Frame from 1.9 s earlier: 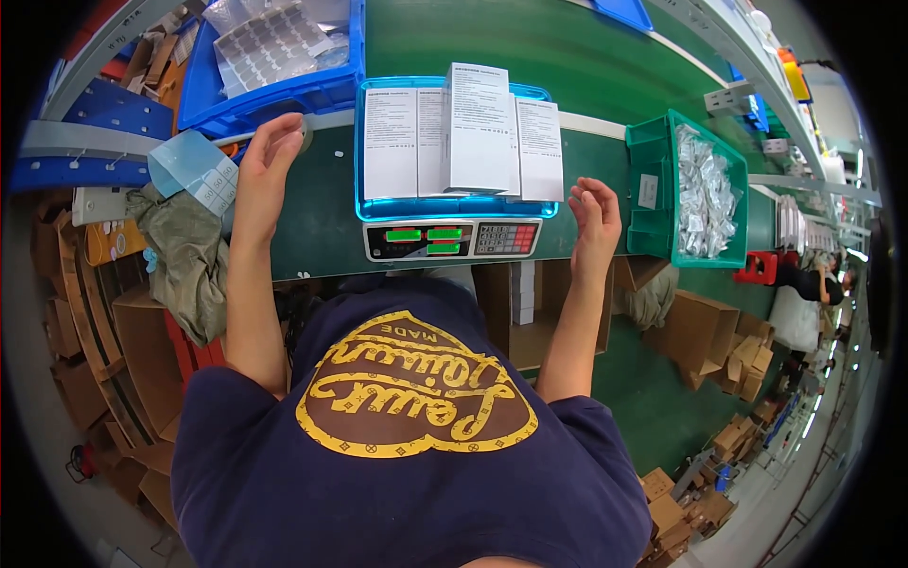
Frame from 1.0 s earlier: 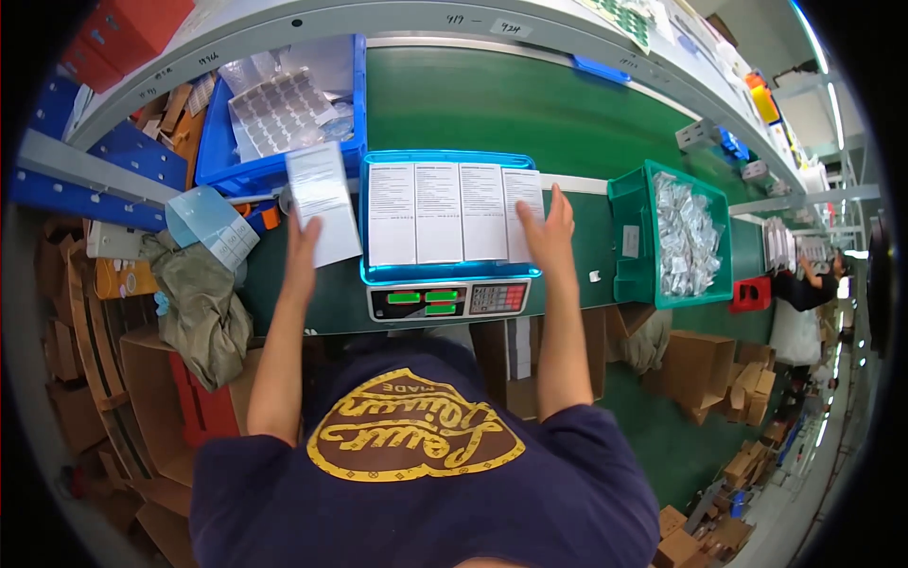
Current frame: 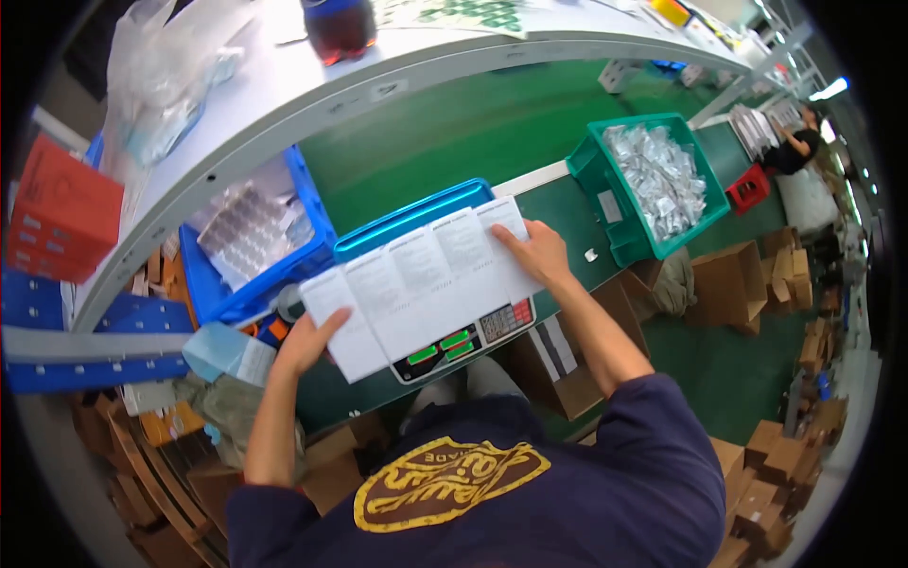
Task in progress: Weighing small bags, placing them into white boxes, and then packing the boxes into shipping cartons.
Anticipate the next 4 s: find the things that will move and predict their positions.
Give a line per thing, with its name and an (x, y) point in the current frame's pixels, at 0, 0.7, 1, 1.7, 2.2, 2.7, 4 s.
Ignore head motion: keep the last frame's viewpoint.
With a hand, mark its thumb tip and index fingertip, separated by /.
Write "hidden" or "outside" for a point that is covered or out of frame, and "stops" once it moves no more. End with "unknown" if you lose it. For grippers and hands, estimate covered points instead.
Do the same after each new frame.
white printed box: (342, 324) (581, 391) (564, 345) (567, 283) (542, 280) (533, 300) (550, 294)
row of white boxes: (440, 275) (695, 370) (654, 332) (604, 316) (579, 312) (568, 328) (576, 327)
left hand: (344, 315)/(336, 305) (575, 417)/(571, 363) (568, 341)/(550, 333) (561, 268)/(556, 270) (540, 268)/(536, 269) (553, 298)/(545, 293) (568, 304)/(563, 297)
right hand: (498, 227)/(516, 227) (702, 375)/(699, 362) (654, 336)/(649, 334) (614, 347)/(612, 351) (583, 336)/(582, 338) (566, 355)/(576, 356) (561, 327)/(570, 324)

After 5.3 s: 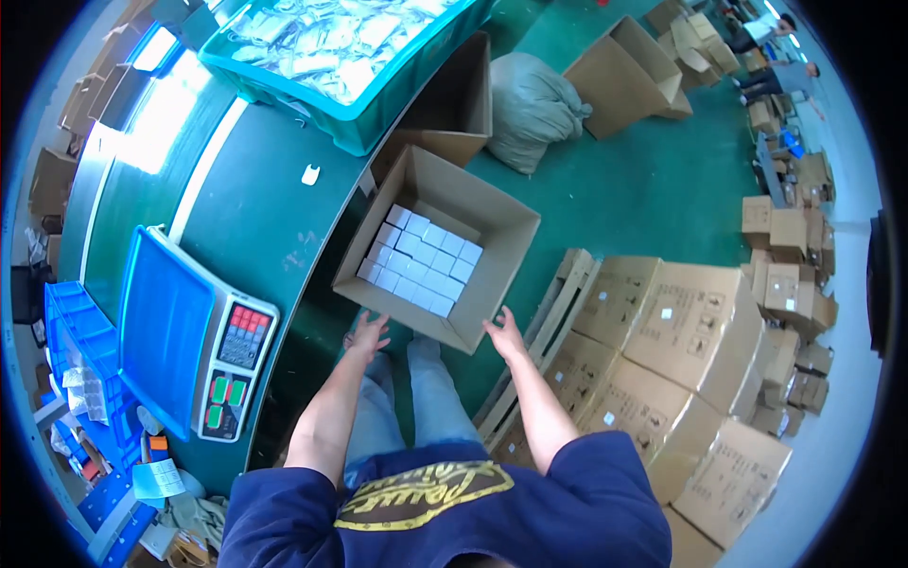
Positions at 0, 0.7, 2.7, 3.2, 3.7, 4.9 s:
white printed box: hidden (139, 94) (139, 94) (139, 94) (130, 113) (56, 346)
left hand: (387, 319)/(378, 314) (315, 410)/(316, 386) (199, 420)/(200, 396) (110, 189)/(108, 170) (140, 127)/(114, 130) (104, 338)/(49, 328)
right hand: (487, 326)/(498, 308) (408, 479)/(411, 451) unknown

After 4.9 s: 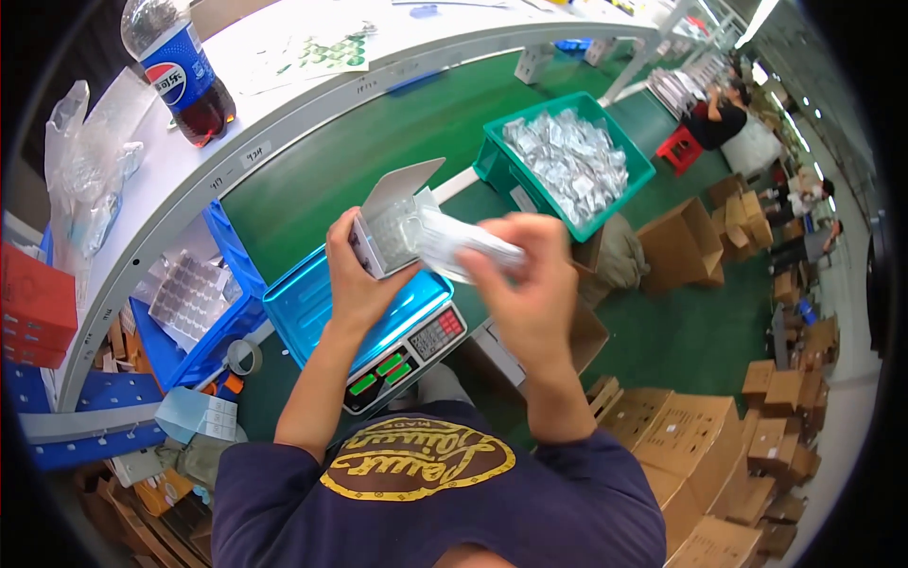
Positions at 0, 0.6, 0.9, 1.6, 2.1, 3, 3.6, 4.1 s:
white printed box: (390, 234) (397, 404) (397, 429) (406, 430) (402, 417) (304, 326) stops
small clear plastic bag of parts: (463, 247) (400, 373) hidden hidden hidden hidden hidden hidden
left hand: (414, 266)/(353, 212) (403, 406)/(357, 343) (374, 387)/(362, 362) (381, 392)/(353, 336) (383, 386)/(374, 356) (272, 303)/(257, 291) outside (182, 537)/(190, 545)
right hand: (469, 250)/(503, 222) (393, 414)/(423, 359) (385, 381)/(381, 363) (390, 381)/(368, 363) (399, 381)/(405, 361) (341, 360)/(330, 318) (487, 324)/(493, 293) (482, 330)/(494, 297)

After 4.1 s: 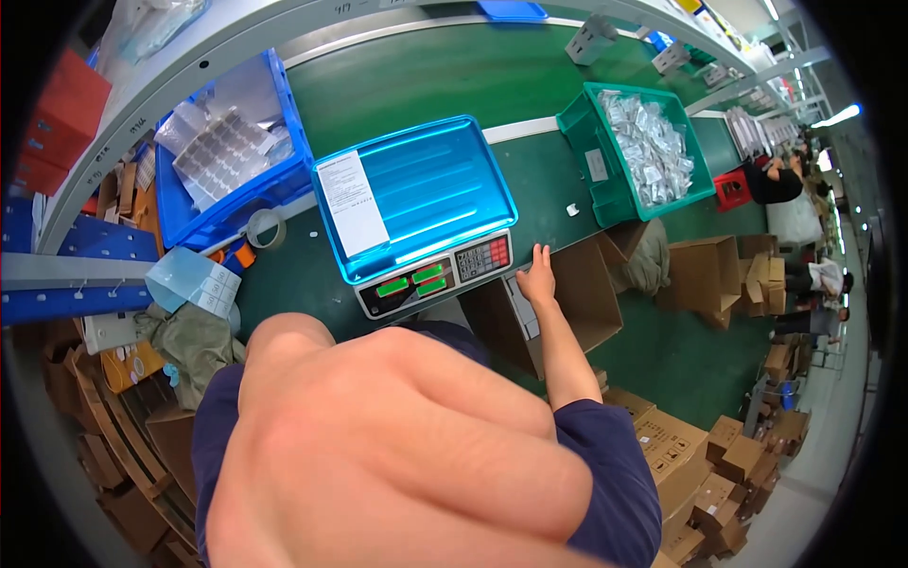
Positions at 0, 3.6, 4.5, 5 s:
right hand: (519, 274)/(540, 246) (516, 265)/(528, 244) (640, 192)/(643, 183) (608, 169)/(611, 160)

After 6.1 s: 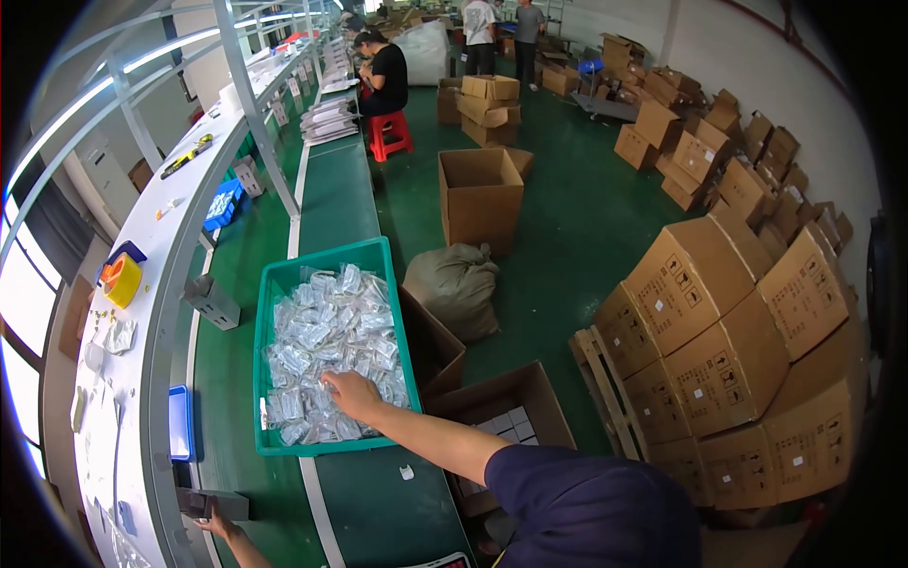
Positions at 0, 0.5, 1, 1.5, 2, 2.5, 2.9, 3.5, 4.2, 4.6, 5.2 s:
white printed box: (217, 506) (231, 515) (242, 527) outside outside outside outside outside stops
white printed box: (214, 302) (214, 302) (214, 302) (214, 302) (214, 302) (214, 302) (214, 302) (214, 302) (214, 302) (201, 398) outside
small clear plastic bag of parts: (325, 383) (349, 371) (345, 363) outside outside hidden hidden hidden hidden hidden hidden
small clear plastic bag of parts: hidden hidden hidden hidden hidden hidden hidden hidden (330, 393) (334, 398) (348, 348)
left hand: (209, 497)/(194, 510) (226, 500)/(212, 501) (273, 514)/(233, 517) outside outside outside outside outside (235, 480)/(207, 481) (215, 395)/(193, 394) outside
right hand: (335, 393)/(329, 380) (342, 379)/(349, 358) (338, 374)/(339, 349) outside outside outside outside outside (341, 404)/(339, 381) (340, 395)/(318, 382) (353, 353)/(344, 340)

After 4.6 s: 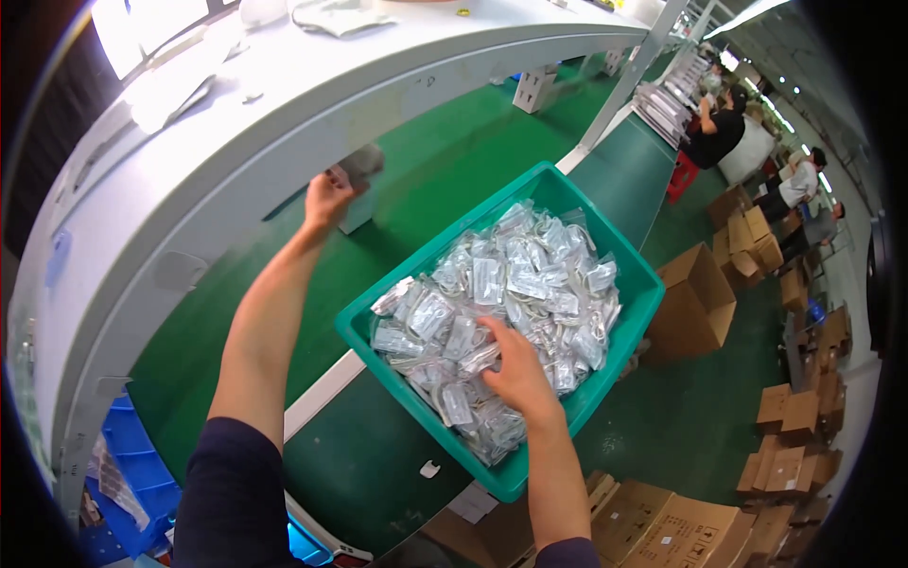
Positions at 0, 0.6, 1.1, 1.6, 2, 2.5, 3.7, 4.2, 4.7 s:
white printed box: (353, 192) (219, 487) outside outside outside outside (241, 526) (240, 534) (240, 534)
small clear plastic bag of parts: (480, 358) (538, 327) outside outside hidden hidden hidden hidden hidden
left hand: (362, 193)/(341, 166) (248, 502)/(157, 452) outside outside outside outside (225, 543)/(196, 522) (217, 537)/(191, 516) (207, 544)/(194, 528)
right hand: (487, 362)/(487, 329) (536, 338)/(544, 317) outside outside outside outside (221, 490)/(216, 466) (474, 392)/(480, 387) (469, 508)/(465, 508)

